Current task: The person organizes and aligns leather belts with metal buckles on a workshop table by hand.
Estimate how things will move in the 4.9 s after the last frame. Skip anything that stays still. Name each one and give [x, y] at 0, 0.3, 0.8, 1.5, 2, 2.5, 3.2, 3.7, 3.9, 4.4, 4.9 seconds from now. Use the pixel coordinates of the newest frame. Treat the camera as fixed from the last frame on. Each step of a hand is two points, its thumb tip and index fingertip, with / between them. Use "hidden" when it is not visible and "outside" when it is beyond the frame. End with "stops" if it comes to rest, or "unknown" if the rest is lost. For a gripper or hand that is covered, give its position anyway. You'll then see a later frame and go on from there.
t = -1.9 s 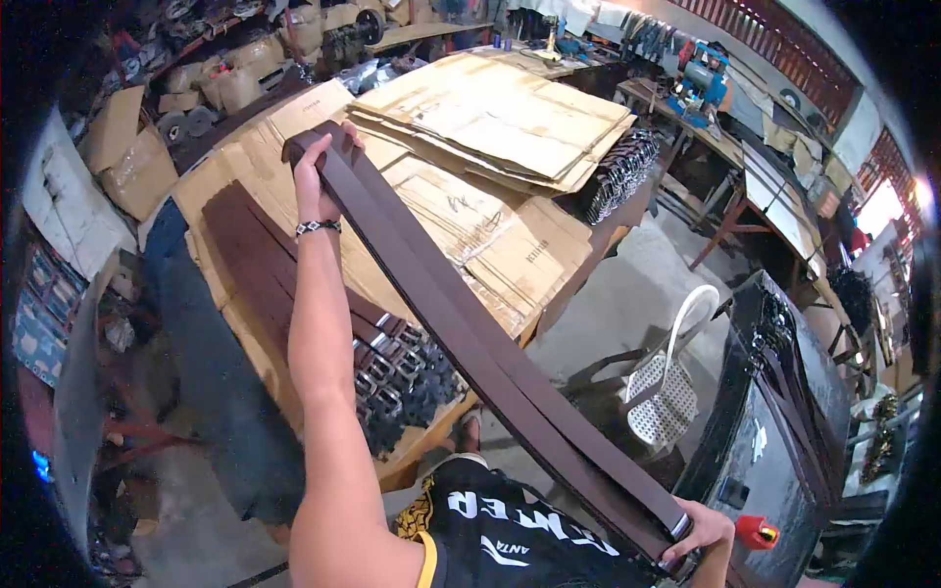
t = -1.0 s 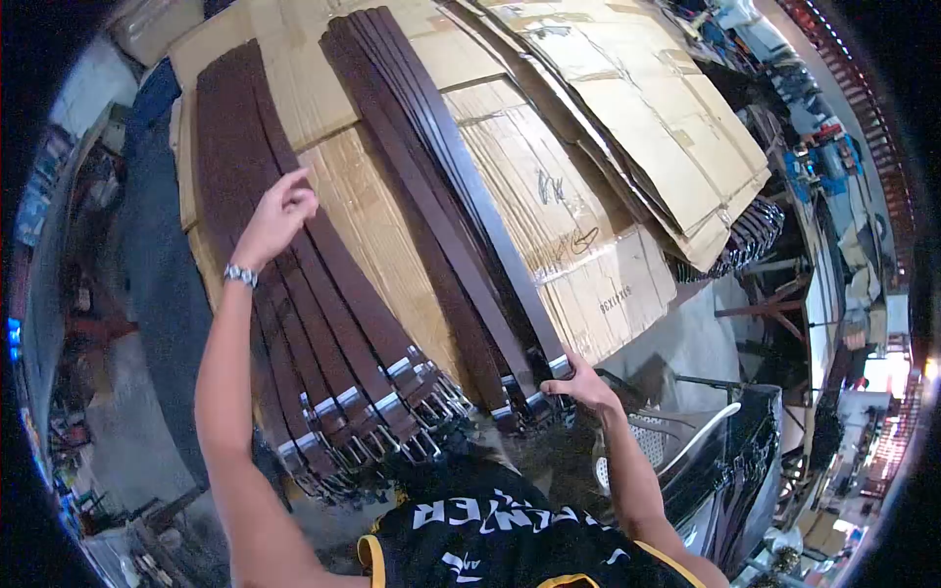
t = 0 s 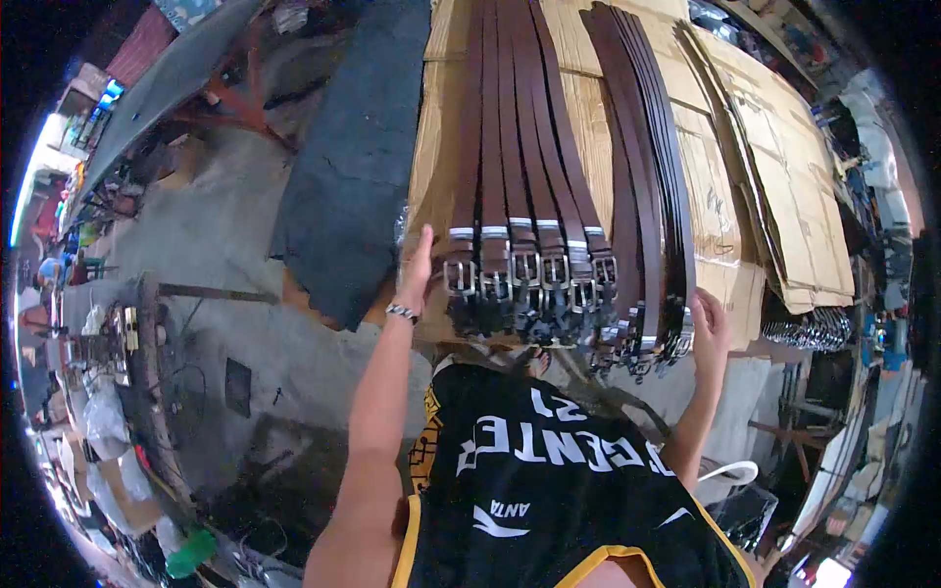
left hand: [426, 226]/[434, 232] [452, 208]/[468, 224] [474, 207]/[492, 228] [439, 199]/[459, 217] [450, 209]/[472, 226] [434, 192]/[456, 204] [411, 191]/[434, 201] [412, 200]/[429, 213] [417, 208]/[412, 217] [495, 193]/[490, 199] [498, 198]/[502, 203]
right hand: [694, 301]/[697, 290] [582, 291]/[590, 277] [478, 258]/[499, 232] [481, 259]/[498, 223] [480, 259]/[503, 227] [482, 259]/[509, 228] [482, 259]/[511, 232] [483, 260]/[515, 235] [484, 260]/[514, 233] [480, 260]/[509, 233] [607, 209]/[607, 216]

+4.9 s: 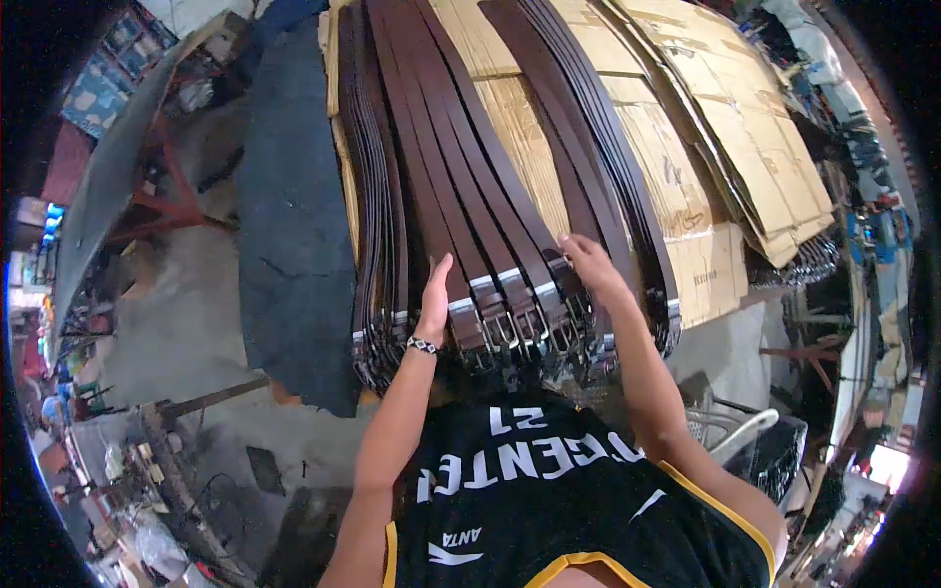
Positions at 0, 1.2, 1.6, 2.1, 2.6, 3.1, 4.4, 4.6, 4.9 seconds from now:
wide stack of brown belts: [463, 176] [458, 179] [457, 176] [451, 173] [451, 173] [462, 176] [473, 144] stops
left hand: [444, 258]/[452, 253] [428, 269]/[459, 269] [432, 294]/[462, 286] [444, 292]/[467, 287] [420, 301]/[446, 292] [436, 303]/[450, 295] [361, 334]/[364, 336] [368, 336]/[370, 342] [378, 340]/[377, 344]
right hand: [561, 235]/[563, 237] [582, 241]/[556, 266] [563, 258]/[551, 271] [562, 260]/[547, 271] [582, 254]/[562, 264] [579, 253]/[559, 266] [374, 286]/[429, 276] [354, 306]/[412, 280] [359, 318]/[403, 287]

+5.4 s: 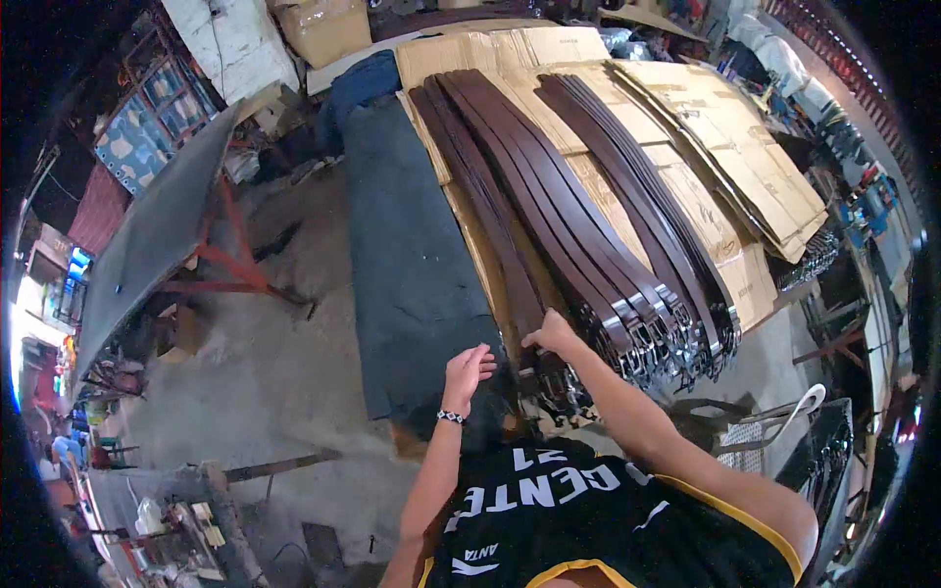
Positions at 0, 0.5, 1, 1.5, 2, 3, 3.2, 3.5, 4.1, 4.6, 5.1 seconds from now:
bundle of brown leather belts: [500, 243] [477, 233] [481, 248] [486, 268] [441, 243] [488, 238] [497, 266] [496, 273] [497, 270] [483, 233] [475, 232]
left hand: [483, 345]/[491, 349] [493, 255]/[518, 261] [471, 221]/[496, 225] [414, 132]/[444, 131] [386, 117]/[405, 114] [489, 280]/[487, 312] [529, 361]/[535, 387] [546, 389]/[547, 405] [507, 333]/[487, 342] [498, 200]/[493, 185] [482, 191]/[475, 166]
right hand: [523, 345]/[542, 319] [503, 332]/[514, 330] [506, 380]/[518, 358] [589, 578]/[605, 540] [538, 497]/[554, 468] [527, 364]/[545, 352] [528, 389]/[546, 381] [537, 394]/[551, 387] [527, 378]/[535, 365] [519, 370]/[557, 361] [531, 381]/[564, 375]

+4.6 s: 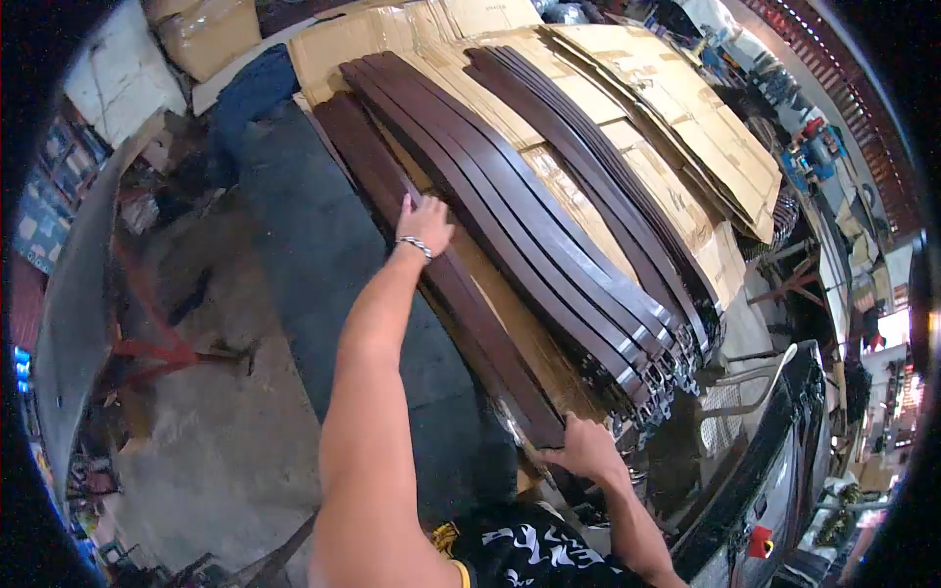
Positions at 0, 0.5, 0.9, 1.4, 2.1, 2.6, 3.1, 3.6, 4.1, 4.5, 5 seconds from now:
bundle of brown leather belts: [448, 287] [436, 286] [482, 336] [491, 358] [503, 370] [508, 378] [503, 374] [527, 416] [543, 439] stops
left hand: [452, 228]/[440, 207] [430, 220]/[414, 187] [434, 237]/[424, 215] [547, 463]/[536, 476] [551, 467]/[541, 485] [544, 469]/[544, 478] [551, 461]/[560, 463] [529, 479]/[522, 473] [544, 462]/[585, 466] [549, 455]/[593, 455] [559, 455]/[597, 463]
right hand: [538, 455]/[571, 427] [541, 445]/[568, 421] [539, 449]/[573, 411] [565, 452]/[589, 419] [597, 443]/[606, 426] [559, 503]/[583, 470] [594, 483]/[597, 461] [598, 488]/[594, 477] [596, 524]/[609, 488] [613, 526]/[628, 492] [606, 520]/[627, 480]

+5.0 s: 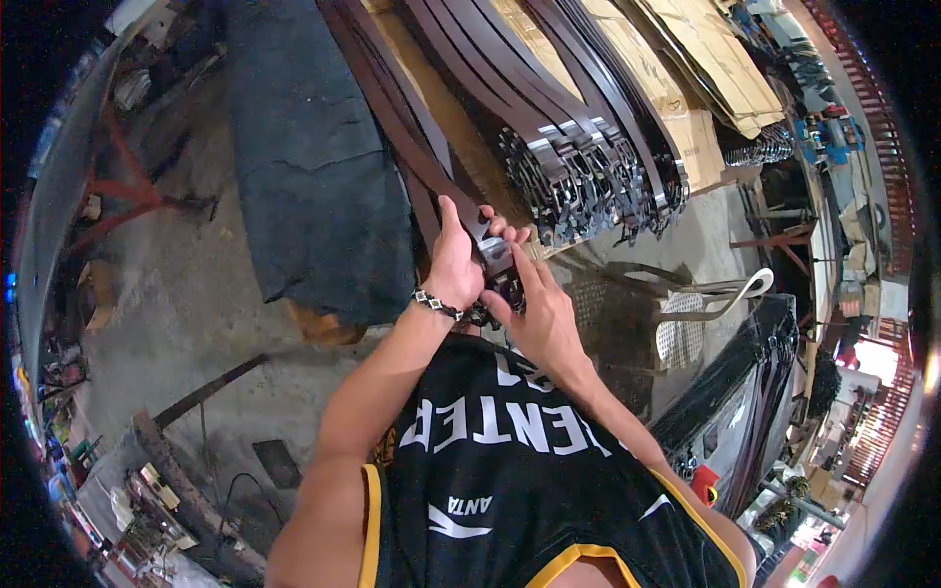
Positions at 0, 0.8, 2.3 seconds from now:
bundle of brown leather belts: [423, 154] [429, 177] [434, 175]
left hand: [443, 195]/[487, 214] [401, 222]/[450, 242] [448, 206]/[453, 246]
right hand: [493, 298]/[523, 240] [487, 293]/[497, 266] [508, 291]/[525, 258]

